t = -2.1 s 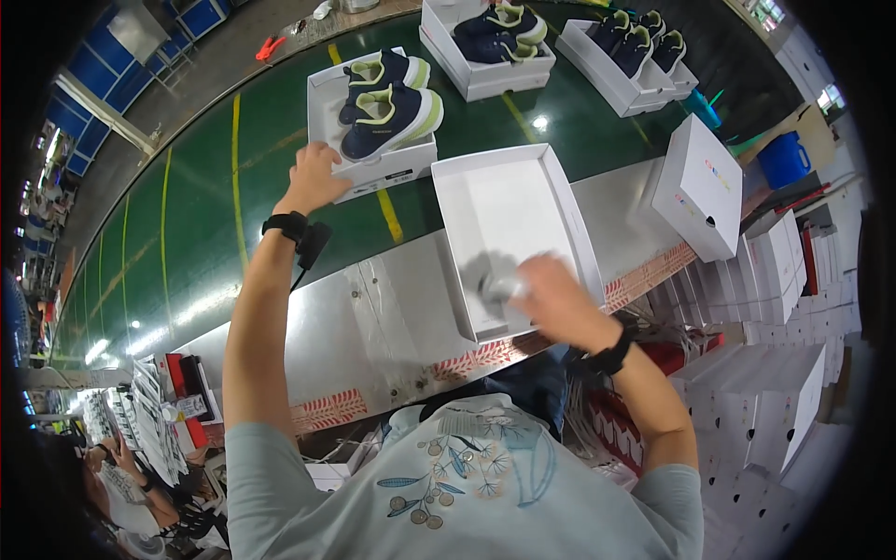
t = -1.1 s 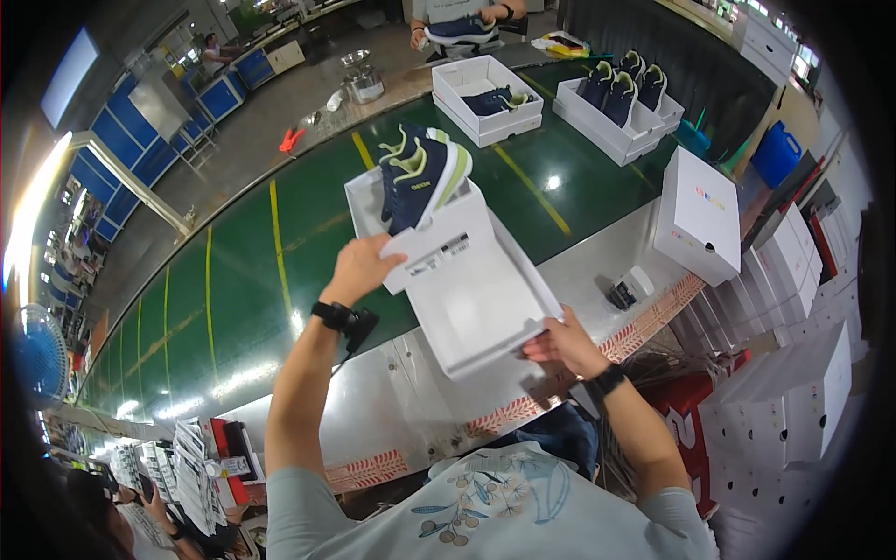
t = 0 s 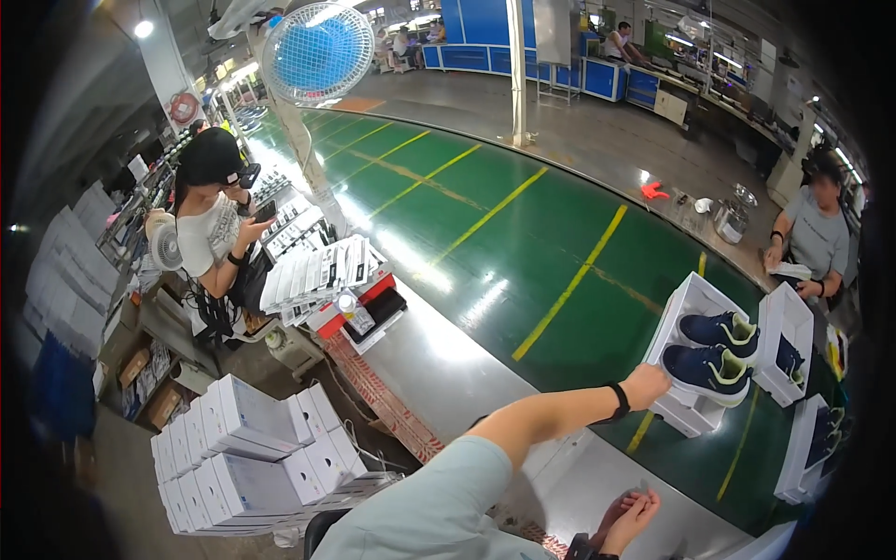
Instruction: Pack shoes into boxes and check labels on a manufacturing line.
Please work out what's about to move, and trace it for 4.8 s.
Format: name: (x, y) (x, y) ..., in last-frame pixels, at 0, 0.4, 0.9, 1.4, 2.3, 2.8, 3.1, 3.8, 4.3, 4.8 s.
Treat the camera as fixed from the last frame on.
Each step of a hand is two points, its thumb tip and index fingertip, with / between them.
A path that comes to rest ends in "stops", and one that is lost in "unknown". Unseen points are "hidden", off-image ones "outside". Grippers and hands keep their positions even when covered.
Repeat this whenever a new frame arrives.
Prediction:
white shoe box with navy sneakers: (700, 351) (707, 320) (730, 356) stops
white shoe box lid: (686, 406) (694, 372) (705, 400) stops
left hand: (652, 392)/(657, 387) (668, 362)/(678, 347) (629, 528)/(642, 521) (617, 507)/(625, 495) (608, 548)/(603, 541) (604, 543)/(601, 535) (606, 543)/(601, 537) (619, 552)/(617, 541) (613, 552)/(608, 542) (609, 551)/(602, 537)
right hand: (646, 495)/(648, 488) (641, 497)/(641, 492) (634, 497)/(637, 495) (623, 443)/(625, 441) (610, 452)/(615, 450) (609, 450)/(613, 449) (609, 454)/(615, 452) (623, 459)/(625, 457) (622, 462)/(625, 459) (615, 459)/(619, 456)

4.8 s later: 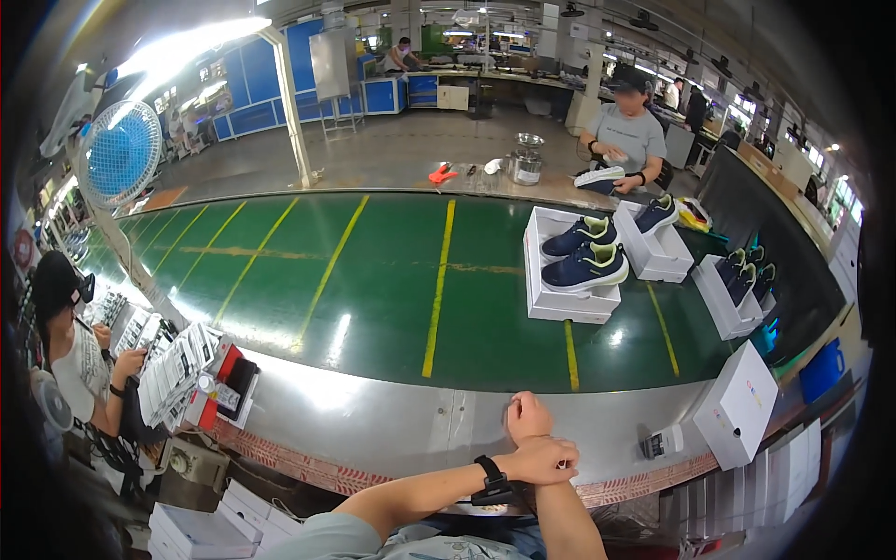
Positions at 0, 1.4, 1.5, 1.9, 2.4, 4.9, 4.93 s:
left hand: (573, 472)/(556, 467) (568, 472)/(555, 467) (575, 473)/(558, 468) (575, 474)/(559, 470) (573, 474)/(561, 470) (551, 475)/(544, 468) (553, 475)/(545, 468)

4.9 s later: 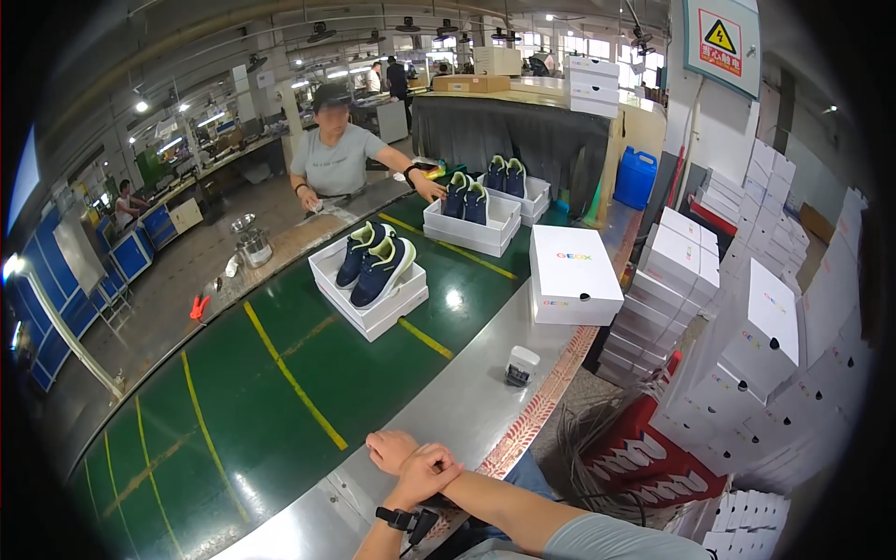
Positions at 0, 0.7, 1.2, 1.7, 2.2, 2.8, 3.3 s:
left hand: (461, 467)/(451, 468) (471, 461)/(459, 463) (469, 460)/(455, 463) (466, 454)/(449, 461) (468, 448)/(460, 449) (393, 462)/(387, 456) (468, 434)/(469, 432)
right hand: (372, 449)/(372, 444) (382, 448)/(381, 443) (382, 447)/(381, 443) (381, 445)/(380, 442) (385, 432)/(384, 430) (383, 444)/(383, 446) (542, 480)/(535, 490)

